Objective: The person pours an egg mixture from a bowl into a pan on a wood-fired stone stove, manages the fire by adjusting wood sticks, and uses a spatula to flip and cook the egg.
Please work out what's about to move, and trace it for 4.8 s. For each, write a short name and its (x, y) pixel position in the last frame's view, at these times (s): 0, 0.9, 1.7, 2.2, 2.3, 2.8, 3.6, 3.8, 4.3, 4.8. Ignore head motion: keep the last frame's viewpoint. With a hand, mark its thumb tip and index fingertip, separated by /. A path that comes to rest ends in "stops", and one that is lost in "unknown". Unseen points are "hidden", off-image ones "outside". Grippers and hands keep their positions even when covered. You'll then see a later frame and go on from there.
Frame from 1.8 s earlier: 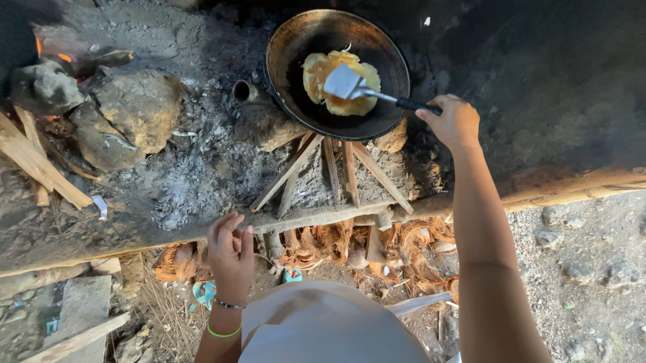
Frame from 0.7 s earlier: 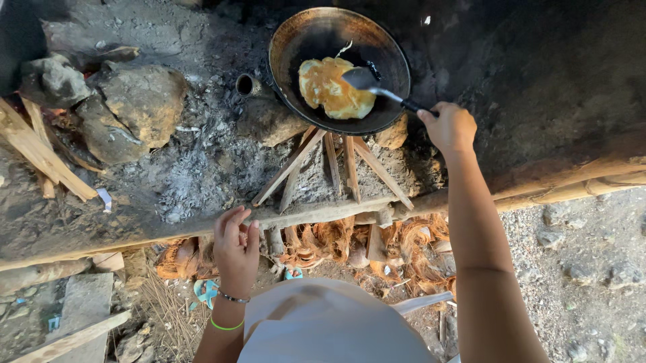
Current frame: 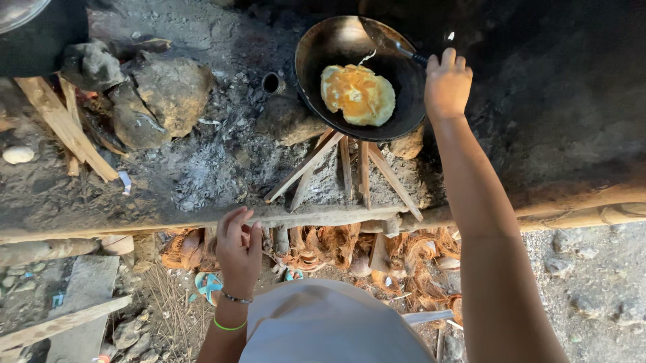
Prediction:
metal spatula with black handle: (402, 50) (387, 102) (406, 186) (389, 187) (382, 181) (373, 154) (370, 151) (372, 152) (379, 108) (384, 90)
fried egg omelette: (357, 95) (357, 95) (357, 95) (357, 95) (357, 95) (357, 95) (357, 95) (357, 95) (357, 95) (314, 136)
left hand: (258, 223)/(251, 212) (279, 218)/(277, 206) (296, 222)/(295, 210) (284, 228)/(282, 216) (281, 227)/(278, 215) (278, 242)/(274, 230) (244, 276)/(236, 264) (245, 275)/(236, 262) (251, 279)/(242, 267) (259, 295)/(247, 286)
right hand: (435, 71)/(436, 61) (420, 155)/(421, 145) (415, 254)/(414, 239) (405, 254)/(405, 238) (401, 251)/(402, 234) (387, 217)/(397, 210) (404, 183)/(410, 173) (407, 183)/(414, 173) (385, 105)/(395, 85) (413, 41)/(429, 26)

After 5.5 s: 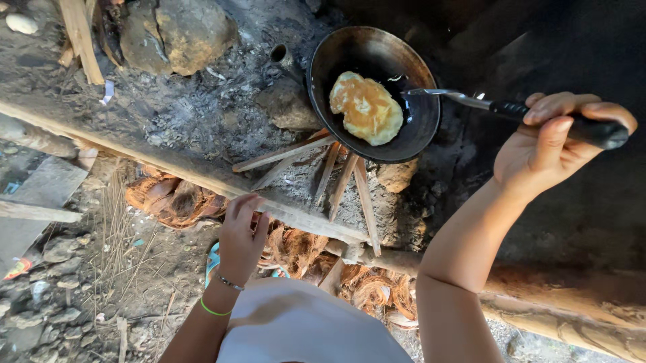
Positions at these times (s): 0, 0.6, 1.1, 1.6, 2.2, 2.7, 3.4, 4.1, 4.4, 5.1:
metal spatula with black handle: (490, 105) (471, 113) (422, 105) (423, 106) (426, 92) (427, 88) (426, 84) (434, 86) (430, 87) (407, 94)
fried egg omelette: (366, 108) (366, 108) (358, 107) (363, 109) (364, 115) (369, 119) (369, 118) (370, 120) (367, 121) (371, 115)
left hand: (267, 213)/(261, 199) (249, 210)/(243, 197) (236, 211)/(232, 197) (239, 211)/(234, 195) (240, 210)/(236, 197) (239, 209)/(233, 196) (241, 206)/(234, 195) (240, 205)/(234, 194) (242, 206)/(237, 193) (244, 205)/(239, 193)
right hand: (557, 122)/(581, 114) (550, 105)/(535, 113) (468, 85)/(464, 96) (465, 82)/(461, 92) (508, 59)/(482, 82) (506, 47)/(480, 72) (511, 45)/(484, 68) (519, 43)/(493, 67) (503, 44)/(494, 56) (470, 53)/(453, 74)

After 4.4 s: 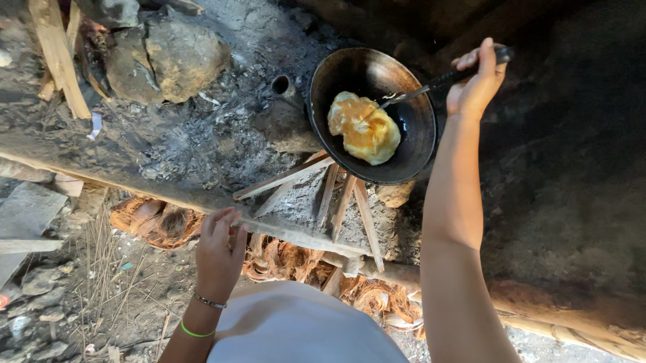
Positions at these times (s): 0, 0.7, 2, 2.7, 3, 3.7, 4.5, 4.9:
metal spatula with black handle: (424, 89) (403, 100) (392, 105) (411, 94) (404, 98) (392, 109) (406, 99) (405, 99)
right hand: (495, 42)/(486, 54) (464, 56)/(447, 76) (445, 56)/(433, 76) (474, 48)/(461, 70) (461, 50)/(450, 72) (437, 68)/(429, 88) (461, 60)/(449, 79) (455, 65)/(445, 83)

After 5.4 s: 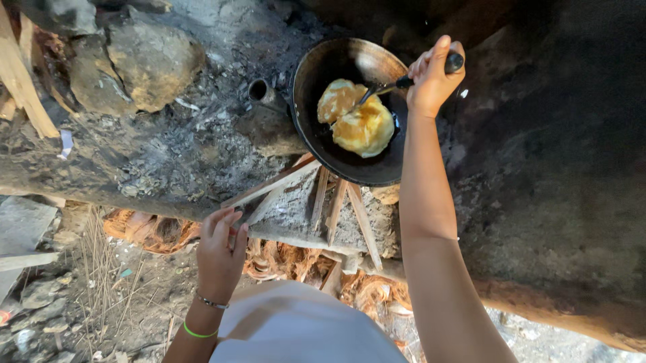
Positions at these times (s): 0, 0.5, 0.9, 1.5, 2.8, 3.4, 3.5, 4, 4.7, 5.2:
metal spatula with black handle: (394, 86) (423, 82) (401, 86) (400, 91) (397, 97) (400, 108) (405, 107) (398, 111) (393, 107) (398, 100)
right hand: (453, 39)/(440, 60) (488, 40)/(472, 60) (448, 50)/(441, 67) (437, 67)/(431, 85) (439, 75)/(430, 91) (454, 83)/(441, 100) (460, 82)/(445, 99) (456, 89)/(438, 104) (451, 73)/(434, 92) (464, 71)/(445, 87)

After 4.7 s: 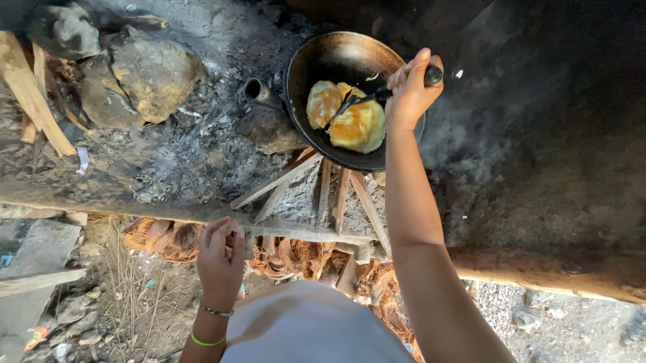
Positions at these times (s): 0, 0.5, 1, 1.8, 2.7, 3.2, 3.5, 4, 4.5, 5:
metal spatula with black handle: (374, 96) (379, 88) (364, 92) (407, 78) (418, 83) (406, 65) (401, 68) (398, 71) (398, 74) (394, 77)
left hand: (240, 233)/(234, 223) (237, 236)/(231, 226) (236, 235)/(231, 226) (239, 237)/(233, 228) (253, 236)/(247, 226) stops
right hand: (427, 52)/(413, 74) (441, 47)/(424, 67) (415, 42)/(404, 64) (482, 31)/(462, 47) outside outside outside outside outside outside/(427, 4)

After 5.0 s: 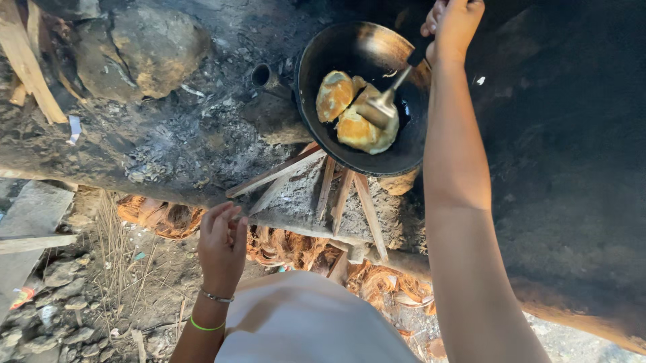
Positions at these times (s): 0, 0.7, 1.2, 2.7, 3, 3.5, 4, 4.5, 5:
metal spatula with black handle: (404, 75) (402, 72) (411, 79) (408, 73) (418, 80) (410, 73) (402, 71) (392, 67) (398, 72)
right hand: outside/(445, 4) outside/(437, 3) outside/(429, 9) outside/(457, 13) (496, 6)/(479, 19) outside/(449, 17) outside/(420, 16) outside/(421, 10) outside/(433, 19)

